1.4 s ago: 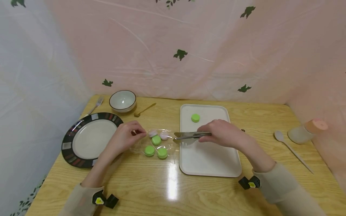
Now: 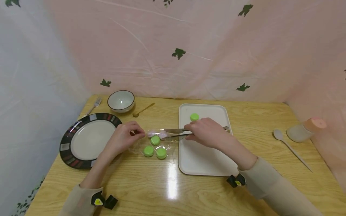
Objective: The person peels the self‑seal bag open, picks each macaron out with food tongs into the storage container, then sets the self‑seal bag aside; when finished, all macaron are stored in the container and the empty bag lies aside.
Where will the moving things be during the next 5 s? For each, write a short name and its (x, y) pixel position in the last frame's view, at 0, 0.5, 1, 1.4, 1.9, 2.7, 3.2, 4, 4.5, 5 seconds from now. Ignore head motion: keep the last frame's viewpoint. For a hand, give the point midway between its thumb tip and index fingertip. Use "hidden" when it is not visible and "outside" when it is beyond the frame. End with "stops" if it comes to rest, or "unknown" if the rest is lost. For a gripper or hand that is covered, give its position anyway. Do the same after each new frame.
metal food tongs: (188, 132) (187, 132) (187, 131) (187, 131) (187, 131) (187, 131) (186, 131) (220, 122) (239, 118) (237, 118)
pink macaron: (163, 135) (163, 135) (163, 134) (163, 135) (163, 135) (163, 135) (163, 135) (191, 122) (211, 118) (210, 118)
right hand: (189, 138) (188, 137) (187, 137) (187, 137) (186, 137) (186, 137) (186, 137) (217, 129) (235, 123) (233, 123)

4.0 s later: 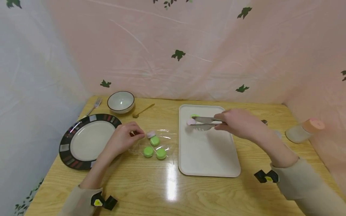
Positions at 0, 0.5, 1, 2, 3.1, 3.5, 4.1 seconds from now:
metal food tongs: (220, 122) (238, 119) (236, 119) stops
pink macaron: (191, 122) (211, 119) stops
right hand: (217, 129) (234, 124) (232, 124) stops

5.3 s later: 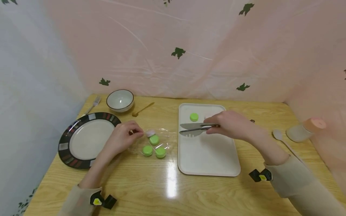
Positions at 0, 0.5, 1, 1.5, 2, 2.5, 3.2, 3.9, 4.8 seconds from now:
metal food tongs: (209, 126) (195, 132) (194, 134) (190, 132) (190, 133) (189, 134) (186, 138) stops
right hand: (207, 131) (193, 138) (192, 141) (189, 140) (190, 140) (187, 141) (184, 143) stops

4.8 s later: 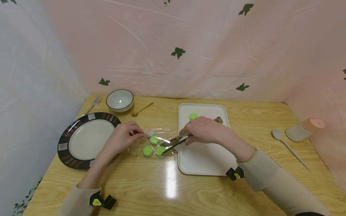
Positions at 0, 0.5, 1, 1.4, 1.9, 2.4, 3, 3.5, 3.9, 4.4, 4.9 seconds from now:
metal food tongs: (186, 137) (193, 131) (221, 124) (226, 124) (224, 125) (224, 126) (223, 126) (223, 126) (224, 126) (225, 125) (206, 130)
green macaron: (161, 151) (166, 145) (191, 129) (195, 128) (195, 129) (194, 130) (194, 131) (194, 131) (194, 131) (195, 130) hidden
right hand: (184, 143) (191, 139) (218, 128) (222, 129) (220, 129) (219, 130) (220, 130) (219, 131) (219, 131) (219, 129) (203, 135)

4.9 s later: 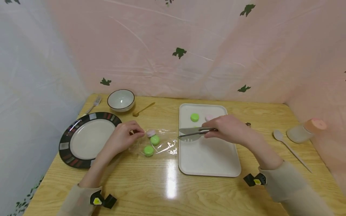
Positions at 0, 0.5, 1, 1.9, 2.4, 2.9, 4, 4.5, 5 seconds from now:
metal food tongs: (208, 130) (192, 133) (183, 133) (181, 134) (183, 134) (182, 134) (182, 134) (192, 132) (230, 127)
green macaron: (155, 140) (155, 140) (155, 140) (154, 140) (155, 140) (155, 140) (156, 140) (164, 137) (198, 126)
right hand: (204, 135) (192, 139) (182, 139) (179, 140) (181, 140) (180, 140) (180, 141) (191, 138) (224, 131)

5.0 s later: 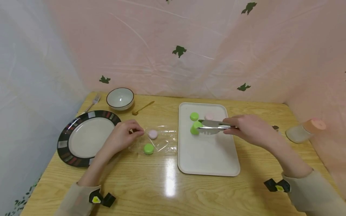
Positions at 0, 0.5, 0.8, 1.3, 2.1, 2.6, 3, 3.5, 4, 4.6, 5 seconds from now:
metal food tongs: (230, 126) (244, 132) (242, 131) (242, 131) (241, 131) (242, 132) (242, 132) (243, 131) (226, 130) (193, 131) (182, 130)
green macaron: (197, 125) (211, 130) (210, 130) (210, 130) (210, 130) (210, 130) (210, 130) (210, 130) hidden hidden hidden
right hand: (224, 131) (238, 134) (237, 133) (236, 134) (236, 133) (236, 133) (236, 133) (237, 134) (221, 132) (192, 137) (179, 135)

